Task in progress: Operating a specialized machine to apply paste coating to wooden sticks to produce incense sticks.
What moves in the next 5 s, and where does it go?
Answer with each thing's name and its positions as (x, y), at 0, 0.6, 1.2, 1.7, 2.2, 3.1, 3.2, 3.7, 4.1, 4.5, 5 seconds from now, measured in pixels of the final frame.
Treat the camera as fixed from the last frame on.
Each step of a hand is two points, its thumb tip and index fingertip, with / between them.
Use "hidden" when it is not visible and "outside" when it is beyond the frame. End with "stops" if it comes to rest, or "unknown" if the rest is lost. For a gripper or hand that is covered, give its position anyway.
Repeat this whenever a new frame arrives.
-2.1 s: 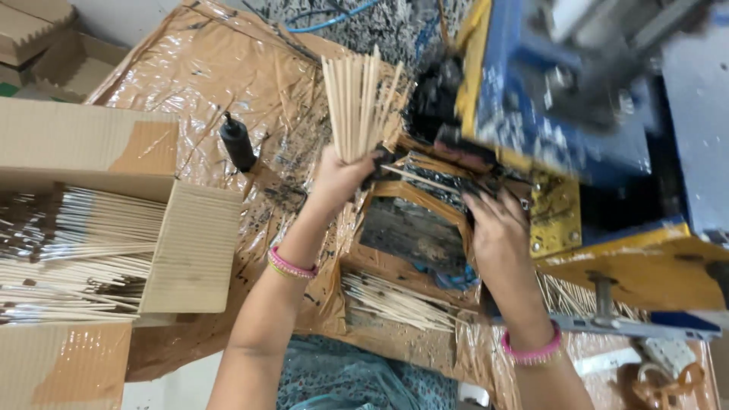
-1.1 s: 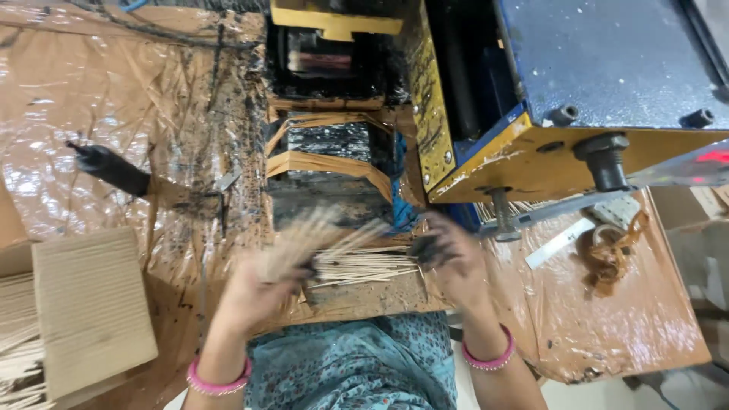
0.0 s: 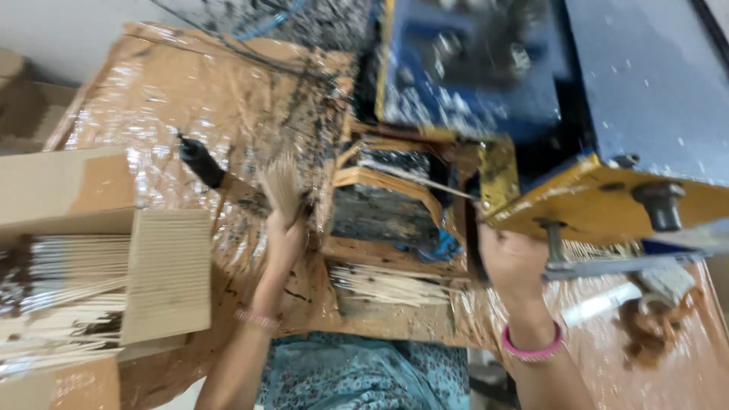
bundle of wooden sticks: (282, 191) (362, 240) (293, 104) (252, 206) (313, 184) (286, 191) (283, 236) (325, 222) (291, 106) (278, 118) (318, 253)
single wooden stick: hidden (405, 254) (363, 160) hidden hidden hidden hidden hidden hidden hidden hidden
single wooden stick: hidden hidden hidden hidden (395, 227) (389, 195) hidden hidden hidden hidden hidden
single wooden stick: hidden hidden hidden hidden hidden hidden hidden (392, 251) (379, 163) (379, 163) hidden
left hand: (301, 211)/(305, 199) (335, 266)/(350, 253) (323, 151)/(324, 153) (286, 229)/(291, 222) (329, 221)/(336, 209) (303, 211)/(307, 208) (290, 266)/(291, 254) (326, 254)/(328, 247) (320, 153)/(322, 151) (318, 158)/(319, 158) (326, 269)/(331, 269)
right hand: (486, 217)/(485, 205) (453, 263)/(450, 247) (446, 205)/(436, 175) (554, 250)/(559, 239) (461, 240)/(458, 229) (462, 222)/(454, 206) (523, 248)/(521, 238) (452, 261)/(446, 247) (444, 197)/(428, 172) (433, 178)/(426, 167) (488, 275)/(493, 271)

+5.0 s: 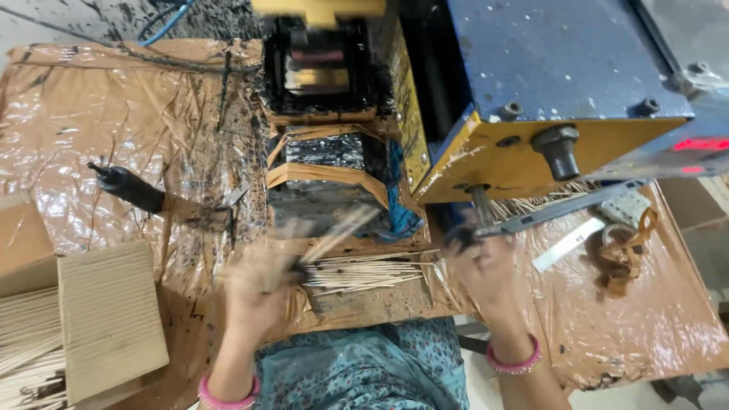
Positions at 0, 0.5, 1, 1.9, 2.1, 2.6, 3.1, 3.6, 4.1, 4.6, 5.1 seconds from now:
bundle of wooden sticks: (273, 260) (186, 114) (209, 108) (225, 189) (215, 104) (217, 107) (201, 268) (192, 175) (213, 103) (207, 225) (231, 183)
single wooden stick: hidden (297, 156) (316, 151) hidden hidden hidden hidden hidden hidden hidden hidden
single wooden stick: hidden hidden hidden (316, 218) (305, 152) (315, 155) (450, 239) hidden hidden hidden hidden
single wooden stick: hidden hidden hidden hidden hidden hidden hidden (317, 199) (318, 147) hidden hidden
left hand: (286, 274)/(291, 273) (236, 157)/(240, 156) (252, 152)/(254, 148) (249, 222)/(251, 206) (248, 155)/(252, 155) (256, 155)/(259, 156) (238, 277)/(240, 265) (239, 204)/(248, 202) (258, 145)/(260, 148) (242, 238)/(246, 230) (253, 219)/(259, 203)
right hand: (451, 247)/(455, 243) (369, 166)/(347, 153) (383, 165)/(372, 148) (380, 221)/(371, 206) (371, 164)/(349, 152) (380, 167)/(366, 150) (488, 253)/(486, 240) (389, 192)/(376, 181) (387, 163)/(377, 150) (500, 229)/(503, 216) (383, 193)/(376, 177)

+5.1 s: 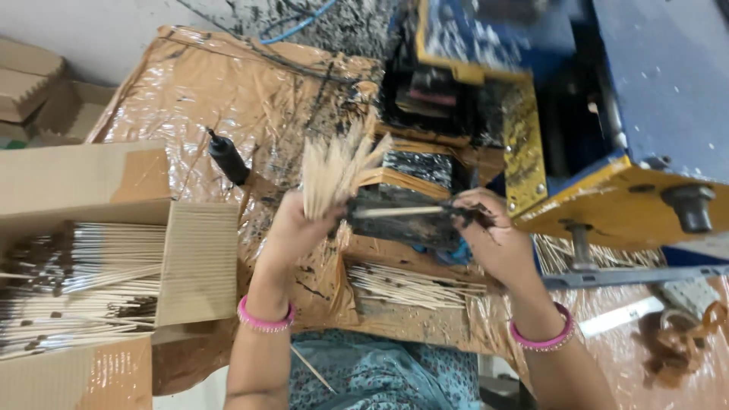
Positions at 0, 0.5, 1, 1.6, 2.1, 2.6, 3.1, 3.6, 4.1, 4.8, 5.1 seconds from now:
bundle of wooden sticks: (330, 177) (347, 104) (244, 273) (262, 320) (372, 277) (320, 213) (337, 123) (329, 126) (276, 289) (343, 126) (332, 133)
single wooden stick: (313, 369) (313, 369) (313, 369) (273, 346) (441, 281) (410, 238) (423, 166) hidden hidden hidden hidden
single wooden stick: (401, 211) (396, 164) hidden hidden hidden hidden hidden hidden hidden hidden hidden
left hand: (339, 212)/(348, 199) (360, 150)/(364, 150) (268, 288)/(273, 272) (255, 344)/(251, 338) (383, 310)/(387, 307) (330, 245)/(341, 242) (363, 160)/(364, 163) (354, 163)/(355, 164) (314, 289)/(311, 281) (362, 164)/(362, 165) (362, 171)/(360, 172)
right hand: (462, 217)/(460, 201) (466, 198)/(461, 187) (534, 274)/(545, 268) (331, 353)/(317, 340) (417, 302)/(414, 284) (458, 257)/(463, 237) (458, 205)/(457, 187) (466, 194)/(469, 181) (525, 286)/(535, 263) (469, 199)/(458, 185) (469, 203)/(468, 191)

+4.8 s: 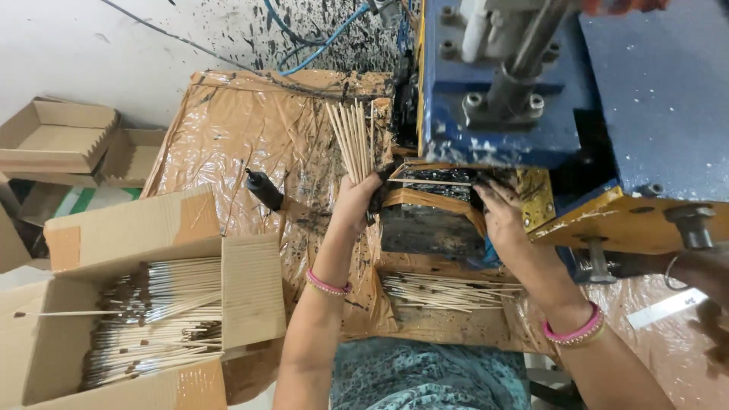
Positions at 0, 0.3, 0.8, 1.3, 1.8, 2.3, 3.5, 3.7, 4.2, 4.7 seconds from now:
bundle of wooden sticks: (353, 142) (344, 151) (301, 293) (340, 172) (350, 151) (292, 250) (350, 157) (334, 244) (376, 242) (358, 138)
single wooden stick: hidden hidden hidden hidden hidden hidden (431, 182) (483, 196) hidden hidden
single wooden stick: hidden hidden hidden hidden hidden hidden hidden hidden (452, 256) (418, 182)
left hand: (377, 177)/(377, 177) (376, 184)/(375, 185) (330, 299)/(329, 292) (364, 211)/(369, 204) (377, 187)/(377, 187) (339, 266)/(342, 259) (377, 185)/(377, 193) (349, 261)/(352, 251) (388, 262)/(396, 256) (382, 178)/(385, 177)
right hand: (488, 200)/(474, 187) (486, 207)/(483, 195) (591, 275)/(602, 256) (470, 224)/(471, 209) (492, 195)/(489, 184) (628, 261)/(632, 246) (493, 195)/(494, 186) (552, 243)/(558, 250) (492, 263)/(490, 252) (491, 210)/(478, 187)

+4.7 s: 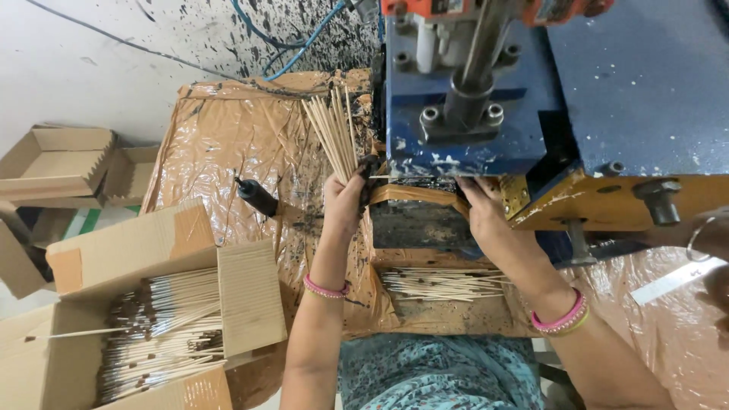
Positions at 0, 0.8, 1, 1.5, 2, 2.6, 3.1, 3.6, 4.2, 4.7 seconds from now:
bundle of wooden sticks: (334, 139) (387, 272) (372, 231) (330, 137) (318, 201) (342, 200) (330, 138) (347, 228) (364, 228) (331, 136)
single wooden stick: hidden hidden (437, 250) (412, 171) (468, 190) hidden hidden hidden hidden hidden
single wooden stick: hidden hidden hidden hidden hidden (417, 225) (437, 215) (463, 202) hidden hidden
left hand: (362, 177)/(365, 175) (371, 282)/(363, 291) (376, 259)/(382, 261) (361, 168)/(361, 176) (353, 211)/(362, 212) (362, 232)/(366, 239) (365, 169)/(369, 170) (362, 246)/(352, 230) (368, 256)/(375, 256) (363, 169)/(367, 168)
right hand: (474, 200)/(460, 177) (482, 269)/(482, 251) (485, 253)/(483, 242) (471, 196)/(466, 173) (540, 208)/(539, 199) (470, 234)/(464, 220) (474, 186)/(465, 168) (536, 227)/(539, 213) (477, 253)/(473, 239) (452, 179)/(451, 175)

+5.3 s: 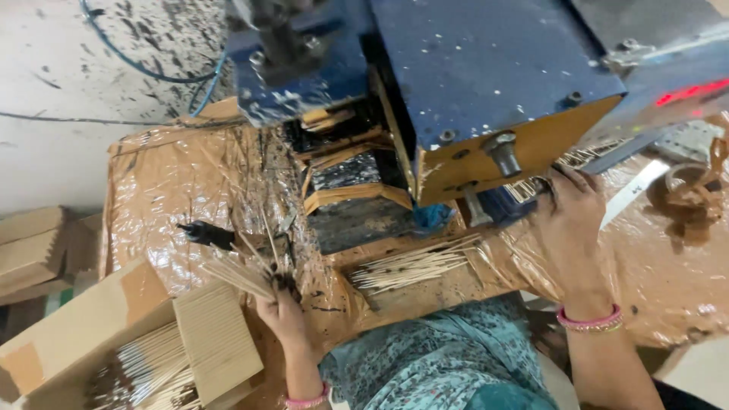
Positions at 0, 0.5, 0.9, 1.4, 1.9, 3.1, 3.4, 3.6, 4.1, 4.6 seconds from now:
bundle of wooden sticks: (243, 277) (260, 204) (246, 158) (277, 250) (321, 251) (267, 303) (355, 257) (242, 199) (254, 166) (268, 298)
single wooden stick: hidden (340, 212) (360, 196) (389, 173) hidden hidden hidden hidden hidden hidden
single wooden stick: hidden hidden hidden hidden hidden hidden (404, 248) (340, 198) (318, 189) hidden
left hand: (286, 279)/(292, 277) (288, 226)/(294, 234) (286, 180)/(288, 191) (302, 256)/(307, 246) (326, 276)/(329, 276) (304, 290)/(310, 291) (350, 286)/(351, 284) (284, 219)/(291, 223) (296, 186)/(303, 185) (297, 307)/(297, 298)
right hand: (526, 186)/(533, 173) (396, 210)/(387, 202) (396, 174)/(382, 164) (454, 185)/(455, 184) (409, 238)/(404, 229) (543, 208)/(550, 186) (431, 246)/(425, 236) (398, 185)/(392, 171) (410, 186)/(405, 174) (521, 191)/(518, 178)

